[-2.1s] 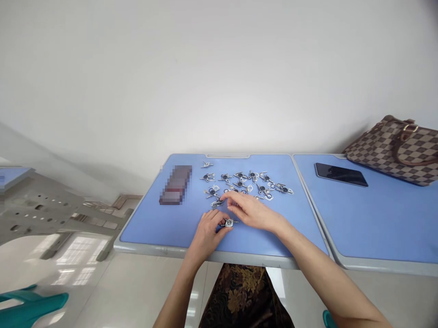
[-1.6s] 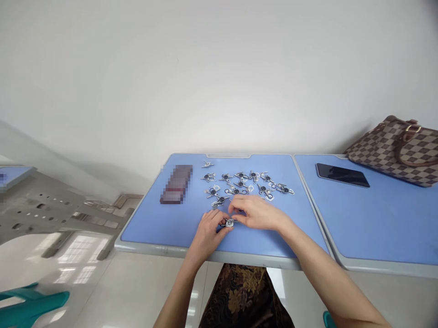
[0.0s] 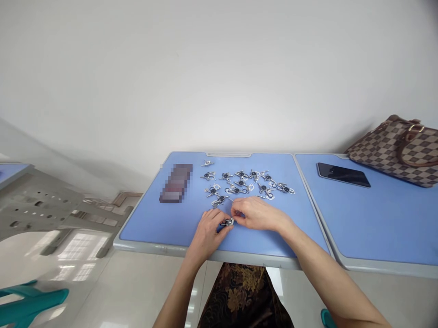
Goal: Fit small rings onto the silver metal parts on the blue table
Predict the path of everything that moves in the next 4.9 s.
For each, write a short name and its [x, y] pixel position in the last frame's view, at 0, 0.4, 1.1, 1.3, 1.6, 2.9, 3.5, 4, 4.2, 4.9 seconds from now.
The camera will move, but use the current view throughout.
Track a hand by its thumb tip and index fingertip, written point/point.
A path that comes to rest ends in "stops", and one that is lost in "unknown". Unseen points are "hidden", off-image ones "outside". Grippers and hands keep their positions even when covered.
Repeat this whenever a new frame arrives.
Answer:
right hand: [238, 217]/[236, 219] [231, 209]/[232, 211] [234, 199]/[230, 203] [229, 200]/[226, 205] [231, 201]/[229, 207] [229, 212]/[216, 206] [225, 214]/[219, 207] [225, 217]/[217, 208] [226, 217]/[217, 208] [228, 217]/[224, 222]

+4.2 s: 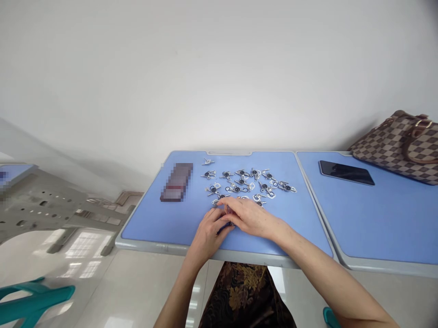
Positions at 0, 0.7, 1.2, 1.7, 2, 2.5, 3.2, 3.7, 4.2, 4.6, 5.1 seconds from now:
right hand: [226, 216]/[217, 207] [228, 216]/[224, 221] [227, 217]/[226, 219] [229, 215]/[224, 215] [230, 214]/[219, 197] [234, 211]/[218, 202] [237, 222]/[236, 224] [239, 218]/[237, 220] stops

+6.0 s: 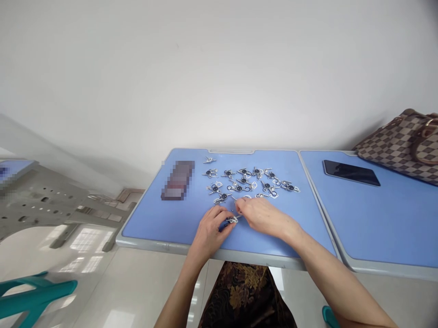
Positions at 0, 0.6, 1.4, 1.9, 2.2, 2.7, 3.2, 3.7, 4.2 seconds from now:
flat silver washer: [233, 220] [233, 221] [229, 219] [221, 207] [228, 207] stops
small black ring: hidden hidden hidden hidden hidden hidden hidden [234, 219] [232, 209]
left hand: [233, 222]/[235, 219] [233, 224]/[235, 220] [228, 222]/[230, 218] [221, 210]/[223, 207] [228, 210]/[229, 207] [228, 218]/[232, 217] [227, 218]/[228, 221] [230, 220]/[232, 221] [227, 216]/[232, 214]
right hand: [248, 211]/[240, 212] [237, 209]/[234, 210] [238, 220]/[235, 218] [240, 219]/[240, 219] [243, 217]/[243, 218] [243, 216]/[243, 218] [243, 215]/[242, 218] [240, 220]/[239, 221] [237, 210]/[236, 213]

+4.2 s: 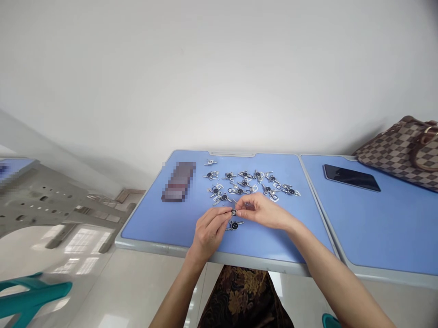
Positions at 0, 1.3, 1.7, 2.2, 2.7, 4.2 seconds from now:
small black ring: [233, 212] [231, 211] [230, 210] [227, 209] stops
left hand: [228, 219]/[233, 217] [227, 216]/[231, 216] [226, 217]/[231, 218] [223, 211]/[228, 209] [220, 209]/[226, 204] [217, 209]/[217, 215]
right hand: [238, 213]/[237, 216] [234, 211]/[234, 215] [235, 205]/[235, 211] [239, 198]/[238, 203] [238, 200]/[237, 205] [239, 191]/[250, 203]

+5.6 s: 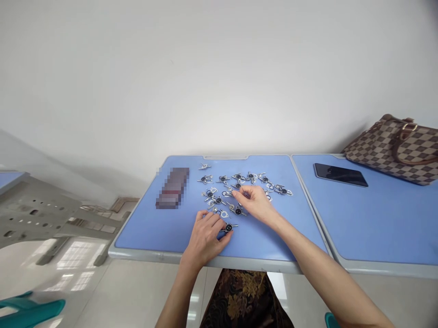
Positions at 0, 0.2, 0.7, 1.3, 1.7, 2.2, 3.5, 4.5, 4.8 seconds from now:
silver metal part with black center: [229, 228] [228, 228] [202, 217] [212, 221] [216, 217] stops
silver metal part with washer: [205, 167] [205, 167] [205, 167] [205, 167] [205, 167] [205, 167] [205, 167] [244, 230] [244, 230]
left hand: [230, 228]/[224, 232] [228, 228]/[223, 231] [203, 220]/[199, 225] [211, 224]/[209, 224] [214, 221]/[212, 219] [214, 221]/[214, 212] [192, 176]/[198, 171] [242, 233]/[250, 229] [243, 235]/[247, 225]
right hand: [233, 192]/[244, 203] [232, 192]/[244, 203] [233, 192]/[244, 202] [232, 194]/[243, 205] [232, 192]/[243, 203] [270, 163]/[273, 176] [283, 160]/[285, 173] [286, 158]/[288, 172] [289, 165]/[287, 166]

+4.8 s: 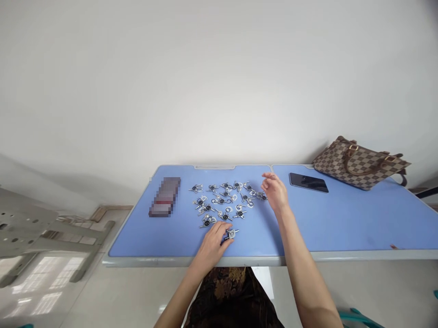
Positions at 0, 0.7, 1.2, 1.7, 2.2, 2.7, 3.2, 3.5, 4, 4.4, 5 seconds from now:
right hand: [266, 178]/[266, 179] [249, 210]/[248, 211] [252, 212]/[250, 212] [245, 220]/[243, 216] [243, 223]/[240, 221] [242, 225]/[237, 218] [239, 225]/[232, 218] [239, 227]/[233, 217] [242, 225]/[237, 212] [239, 224]/[234, 214] [244, 222]/[242, 207]

